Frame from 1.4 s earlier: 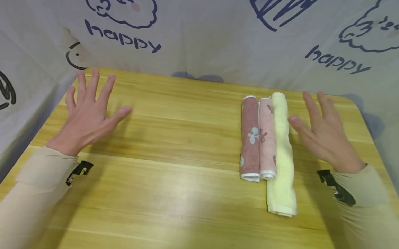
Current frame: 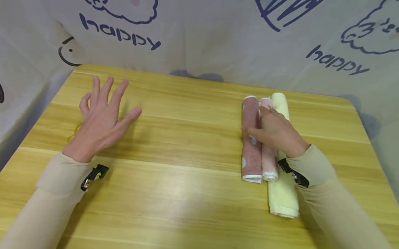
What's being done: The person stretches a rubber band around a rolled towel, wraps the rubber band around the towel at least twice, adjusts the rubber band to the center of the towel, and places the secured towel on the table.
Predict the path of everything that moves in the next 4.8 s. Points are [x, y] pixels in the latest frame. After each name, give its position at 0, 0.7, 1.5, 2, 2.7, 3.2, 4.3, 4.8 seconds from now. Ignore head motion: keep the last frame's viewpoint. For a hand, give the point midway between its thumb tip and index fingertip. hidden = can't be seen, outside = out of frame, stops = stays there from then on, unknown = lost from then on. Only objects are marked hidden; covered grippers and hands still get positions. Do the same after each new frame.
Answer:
dark pink rolled towel: [251, 140] [248, 140] [242, 143] [239, 143] [234, 140] [231, 137] [232, 139] [233, 140]
left hand: [136, 96] [136, 100] [132, 98] [124, 98] [125, 99] [125, 98] [127, 104] [115, 112]
right hand: [248, 123] [244, 127] [232, 134] [229, 129] [225, 121] stops

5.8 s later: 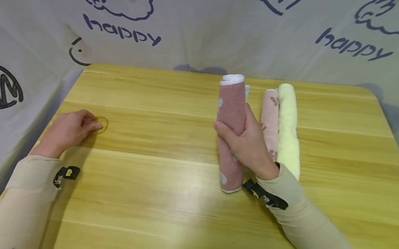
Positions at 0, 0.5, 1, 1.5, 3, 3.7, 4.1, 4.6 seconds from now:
dark pink rolled towel: [231, 131] [230, 132] [231, 134] [229, 136] [226, 139] [224, 140] stops
yellow rubber band: [99, 124] [98, 125] [98, 116] [106, 104] [158, 94] [190, 99] [196, 96] [209, 94]
left hand: [103, 123] [97, 121] [97, 110] [106, 101] [166, 82] [197, 94] [204, 100] [215, 100]
right hand: [219, 115] [218, 116] [217, 117] [217, 117] [215, 117] [215, 119] [212, 119] [208, 119]

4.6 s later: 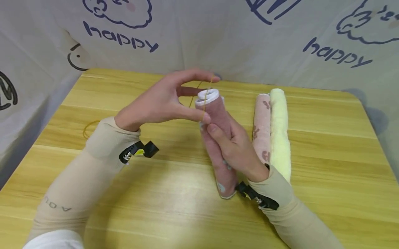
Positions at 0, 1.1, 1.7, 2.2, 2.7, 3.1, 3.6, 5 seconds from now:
dark pink rolled towel: [218, 143] [222, 137] [227, 137] [230, 135] [231, 137] [230, 135] [231, 134] [243, 130]
yellow rubber band: [204, 97] [214, 123] [225, 118] [229, 114] [223, 121] [224, 118] [213, 113] [222, 120]
left hand: [211, 102] [214, 123] [221, 116] [213, 118] [215, 124] [211, 126] [197, 136] [211, 141]
right hand: [204, 121] [205, 128] [216, 123] [224, 114] [226, 121] [226, 118] [228, 118] [242, 109]

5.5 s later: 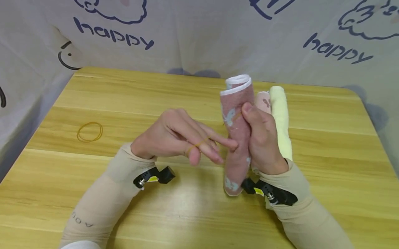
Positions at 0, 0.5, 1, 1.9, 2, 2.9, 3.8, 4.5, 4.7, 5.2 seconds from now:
dark pink rolled towel: [239, 136] [239, 131] [246, 124] [242, 126] [243, 124] [231, 131] [224, 128] [231, 130] [231, 129] [230, 134]
yellow rubber band: [211, 135] [203, 128] [208, 117] [204, 107] [207, 108] [215, 124] [223, 119] [236, 125] [238, 122] [235, 121]
left hand: [206, 157] [206, 108] [211, 90] [192, 81] [197, 83] [229, 108] [235, 122] [232, 122] [232, 121] [226, 116]
right hand: [236, 113] [242, 114] [250, 115] [243, 114] [246, 112] [226, 122] [217, 139] [230, 138] [231, 136] [229, 134]

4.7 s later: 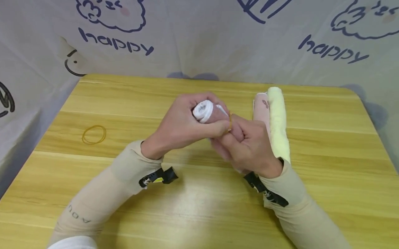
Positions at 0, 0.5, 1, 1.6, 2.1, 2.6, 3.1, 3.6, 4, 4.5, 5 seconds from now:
dark pink rolled towel: [224, 130] [224, 135] [224, 136] [221, 135] [223, 134] [223, 135] [221, 136] [219, 136] [214, 140] [211, 140] [210, 143]
yellow rubber band: [231, 123] [228, 122] [221, 122] [214, 124] [219, 122] [217, 125] [215, 122] [211, 120] [207, 120] [206, 116] [201, 122]
left hand: [225, 122] [220, 118] [218, 111] [213, 110] [212, 110] [212, 110] [212, 109] [208, 105] [206, 100] [205, 98] [204, 101]
right hand: [225, 136] [223, 135] [218, 132] [205, 131] [207, 129] [210, 138] [205, 129] [210, 134] [205, 128] [212, 117] [204, 120]

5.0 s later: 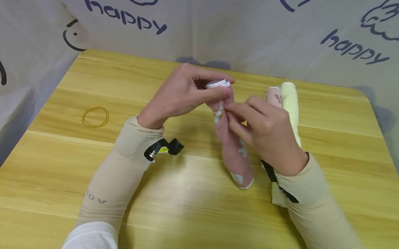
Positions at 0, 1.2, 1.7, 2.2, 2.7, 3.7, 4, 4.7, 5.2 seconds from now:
dark pink rolled towel: [231, 136] [224, 130] [222, 123] [219, 121] [218, 120] [216, 122] [214, 121] [212, 120] [220, 129]
yellow rubber band: [223, 113] [218, 121] [217, 128] [215, 133] [214, 136] [213, 143] [212, 145] [209, 151] [216, 140]
left hand: [228, 91] [227, 83] [222, 73] [219, 68] [218, 66] [217, 66] [214, 63] [212, 62] [225, 73]
right hand: [226, 111] [224, 134] [222, 141] [220, 145] [218, 148] [217, 157] [217, 160] [216, 164] [220, 154]

